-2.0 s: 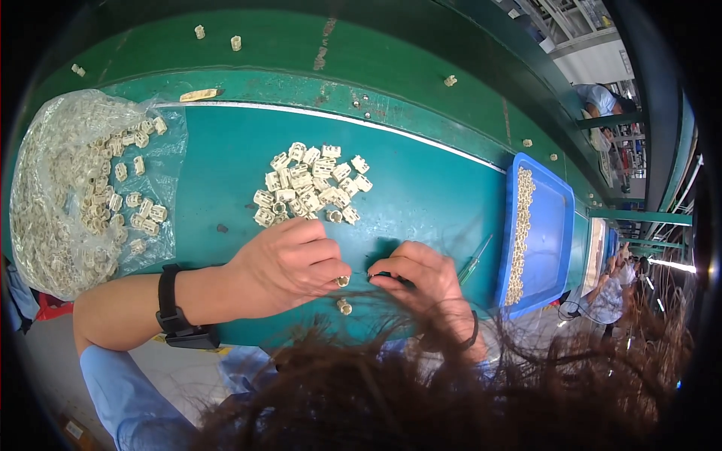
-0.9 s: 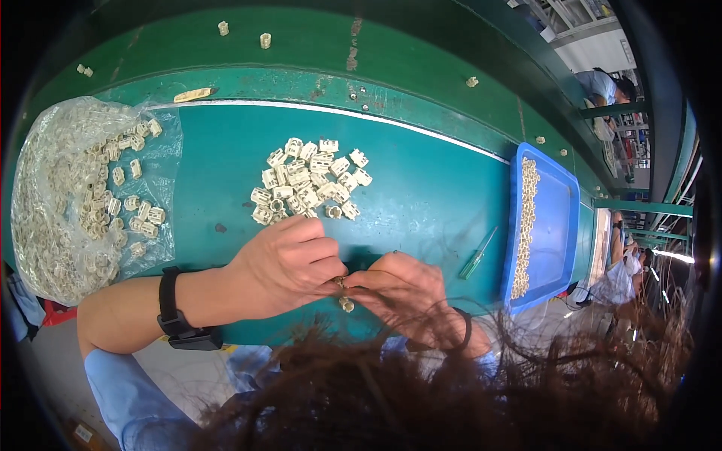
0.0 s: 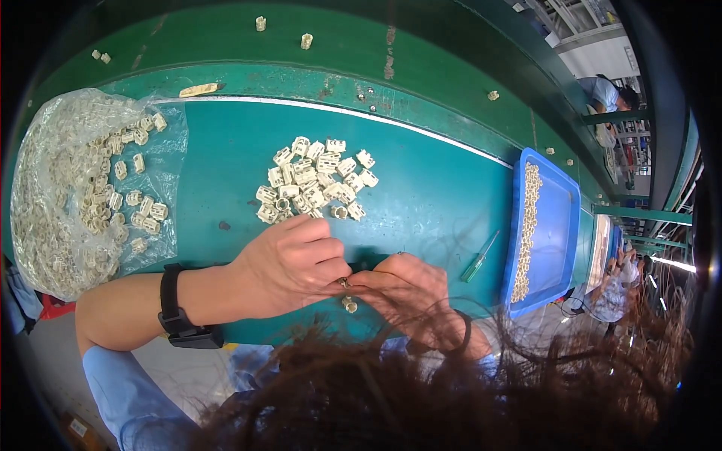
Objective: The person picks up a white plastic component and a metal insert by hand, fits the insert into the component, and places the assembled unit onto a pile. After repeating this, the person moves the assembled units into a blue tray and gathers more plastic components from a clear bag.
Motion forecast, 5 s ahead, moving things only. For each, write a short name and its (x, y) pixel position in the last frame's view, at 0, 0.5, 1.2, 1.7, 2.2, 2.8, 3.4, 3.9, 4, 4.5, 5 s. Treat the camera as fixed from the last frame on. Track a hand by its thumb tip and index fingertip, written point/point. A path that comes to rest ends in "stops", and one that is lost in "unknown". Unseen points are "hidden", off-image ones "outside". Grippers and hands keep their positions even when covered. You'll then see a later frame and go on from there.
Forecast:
white plastic component: (343, 283) (348, 283) (352, 273) (347, 278) (341, 283) (346, 289) (342, 289) (351, 294) (356, 298) stops
small metal insert: hidden (402, 255) (365, 271) (357, 282) (358, 286) (346, 288) hidden hidden hidden hidden hidden
left hand: (327, 292)/(333, 278) (334, 293)/(329, 281) (318, 278)/(340, 269) (311, 276)/(339, 265) (319, 286)/(339, 279) (332, 297)/(341, 284) (327, 298)/(337, 284) (328, 301)/(351, 288) (329, 301)/(356, 293) (316, 260)/(344, 256) (314, 261)/(347, 249)
right hand: (351, 299)/(353, 288) (404, 264)/(406, 252) (371, 275)/(370, 265) (360, 289)/(365, 278) (360, 293)/(363, 283) (351, 299)/(355, 287) (348, 305)/(350, 294) (414, 269)/(417, 255) (408, 268)/(410, 255) (396, 268)/(397, 257) (397, 265)/(394, 259)

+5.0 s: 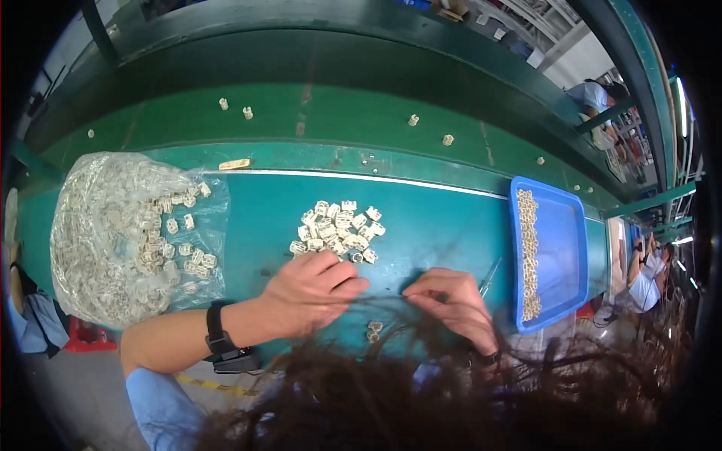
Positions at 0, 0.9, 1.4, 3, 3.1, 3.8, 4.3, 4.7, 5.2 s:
white plastic component: hidden hidden hidden hidden (352, 303) (354, 310) (353, 309) (353, 311) (361, 325)
small metal insert: (404, 295) (409, 285) (398, 292) (376, 300) (375, 298) (357, 310) (357, 309) (357, 308) hidden
left hand: (333, 301)/(359, 288) (333, 296)/(345, 281) (300, 298)/(312, 279) (336, 315)/(352, 302) (340, 318)/(355, 304) (344, 321)/(354, 307) (346, 324)/(353, 307) (344, 325)/(353, 307) (340, 334)/(357, 324)
right hand: (406, 298)/(402, 293) (408, 292)/(409, 279) (402, 297)/(397, 288) (379, 305)/(378, 294) (378, 305)/(377, 294) (364, 320)/(362, 309) (365, 320)/(364, 311) (364, 322)/(364, 310) (413, 302)/(407, 291)

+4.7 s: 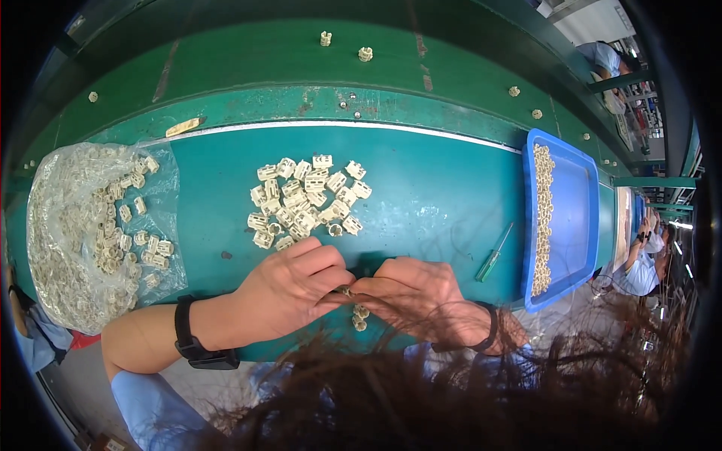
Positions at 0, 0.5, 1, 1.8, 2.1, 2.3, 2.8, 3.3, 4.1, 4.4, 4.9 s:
white plastic component: (343, 291) (353, 308) stops
white plastic component: (335, 229) (335, 229) hidden hidden hidden (354, 296) (353, 295) (352, 296) (352, 298) (346, 296) (344, 293)
small metal insert: hidden (408, 273) (397, 274) (380, 277) (380, 275) (376, 279) (357, 292) hidden hidden hidden hidden
left hand: (334, 302)/(345, 284) (330, 314)/(349, 304) (311, 249)/(335, 231) (337, 290)/(337, 289) (336, 301)/(353, 290) (334, 300)/(350, 288) (339, 304)/(342, 292) (339, 303)/(345, 287) (338, 309)/(342, 292) (339, 304)/(344, 289) (321, 287)/(346, 275)
right hand: (357, 303)/(356, 292) (416, 276)/(409, 265) (398, 286)/(386, 278) (387, 285)/(382, 268) (387, 281)/(382, 268) (384, 281)/(379, 270) (368, 301)/(366, 289) (363, 317)/(359, 302) (394, 282)/(388, 269) (361, 302)/(358, 294) (375, 275)/(376, 267)

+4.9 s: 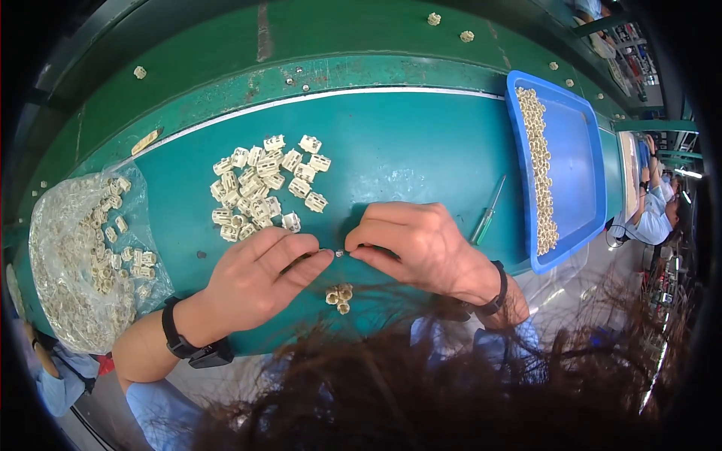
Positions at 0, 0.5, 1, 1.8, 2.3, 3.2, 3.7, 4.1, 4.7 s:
white plastic component: (324, 276) (321, 273) (328, 275) (333, 275) (346, 282) stops
white plastic component: (291, 222) (291, 222) (291, 222) (291, 222) (291, 222) hidden hidden hidden (329, 254)
small metal insert: (340, 253) (340, 258) (331, 275) hidden hidden hidden hidden hidden hidden
small metal insert: hidden hidden hidden hidden (391, 242) (378, 242) (372, 250) (370, 250) (363, 257)
left hand: (304, 272)/(324, 256) (313, 279)/(324, 264) (320, 283)/(325, 266) (318, 287)/(328, 266) (302, 276)/(331, 263) (293, 250)/(305, 231) (309, 270)/(320, 259) (312, 273)/(318, 258) (318, 278)/(318, 264)
right hand: (356, 252)/(354, 244) (347, 263)/(344, 252) (346, 280)/(333, 269) (358, 267)/(346, 257) (403, 243)/(401, 233) (394, 251)/(377, 234) (378, 255)/(372, 242) (377, 255)/(372, 243) (373, 259)/(368, 249)

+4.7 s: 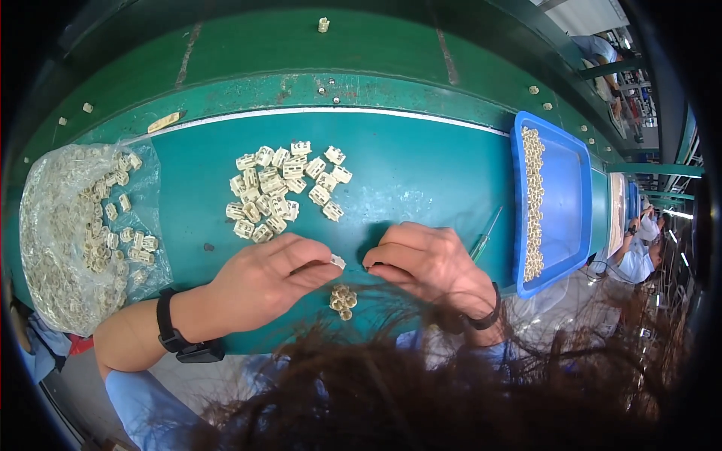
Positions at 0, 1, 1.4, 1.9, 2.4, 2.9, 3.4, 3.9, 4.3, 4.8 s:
white plastic component: (336, 262) (331, 270) (334, 276) (335, 275) (341, 289) stops
white plastic component: (244, 229) (244, 229) (244, 229) (244, 229) (244, 229) (278, 248) (312, 267) (326, 267) stops
small metal insert: (367, 268) (354, 273) (346, 275) (337, 276) hidden hidden hidden hidden hidden hidden
small metal insert: hidden hidden hidden hidden (391, 254) (383, 258) (381, 258) (355, 263) (330, 269) (334, 267)
left hand: (320, 284)/(323, 270) (330, 283)/(328, 269) (322, 282)/(326, 266) (325, 283)/(326, 266) (312, 298)/(325, 281) (247, 257)/(262, 230) (305, 276)/(308, 261) (319, 281)/(324, 262) stops
right hand: (375, 271)/(373, 261) (363, 282)/(358, 267) (341, 282)/(334, 272) (342, 284)/(340, 271) (401, 259)/(399, 242) (389, 262)/(389, 250) (386, 264)/(387, 254) (362, 268)/(362, 259) (336, 275)/(334, 266) (343, 269)/(342, 261)

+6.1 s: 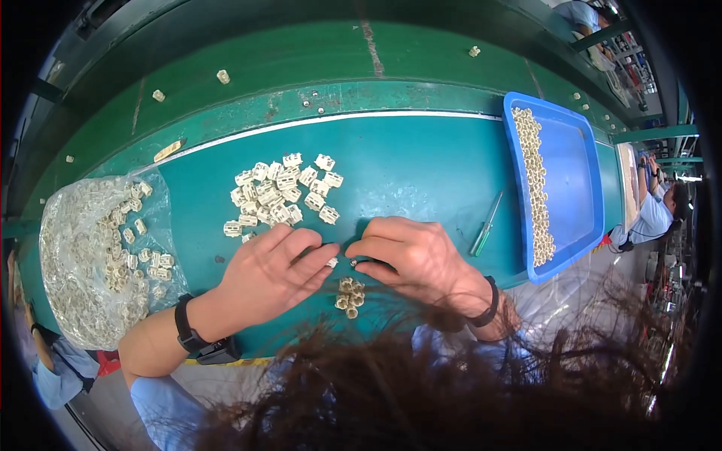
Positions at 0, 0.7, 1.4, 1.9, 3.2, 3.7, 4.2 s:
white plastic component: (332, 263) (339, 271) (329, 273) (330, 274) (347, 272) stops
small metal insert: (353, 263) (351, 268) (353, 258) (356, 269) (347, 276) stops
left hand: (319, 268)/(330, 248) (324, 279)/(334, 265) (325, 277)/(339, 266) (330, 281)/(336, 265) (334, 284)/(339, 265) stops
right hand: (359, 264)/(353, 253) (358, 272)/(355, 262) (361, 262)/(359, 253) (365, 275)/(360, 263) (355, 280)/(351, 270) stops

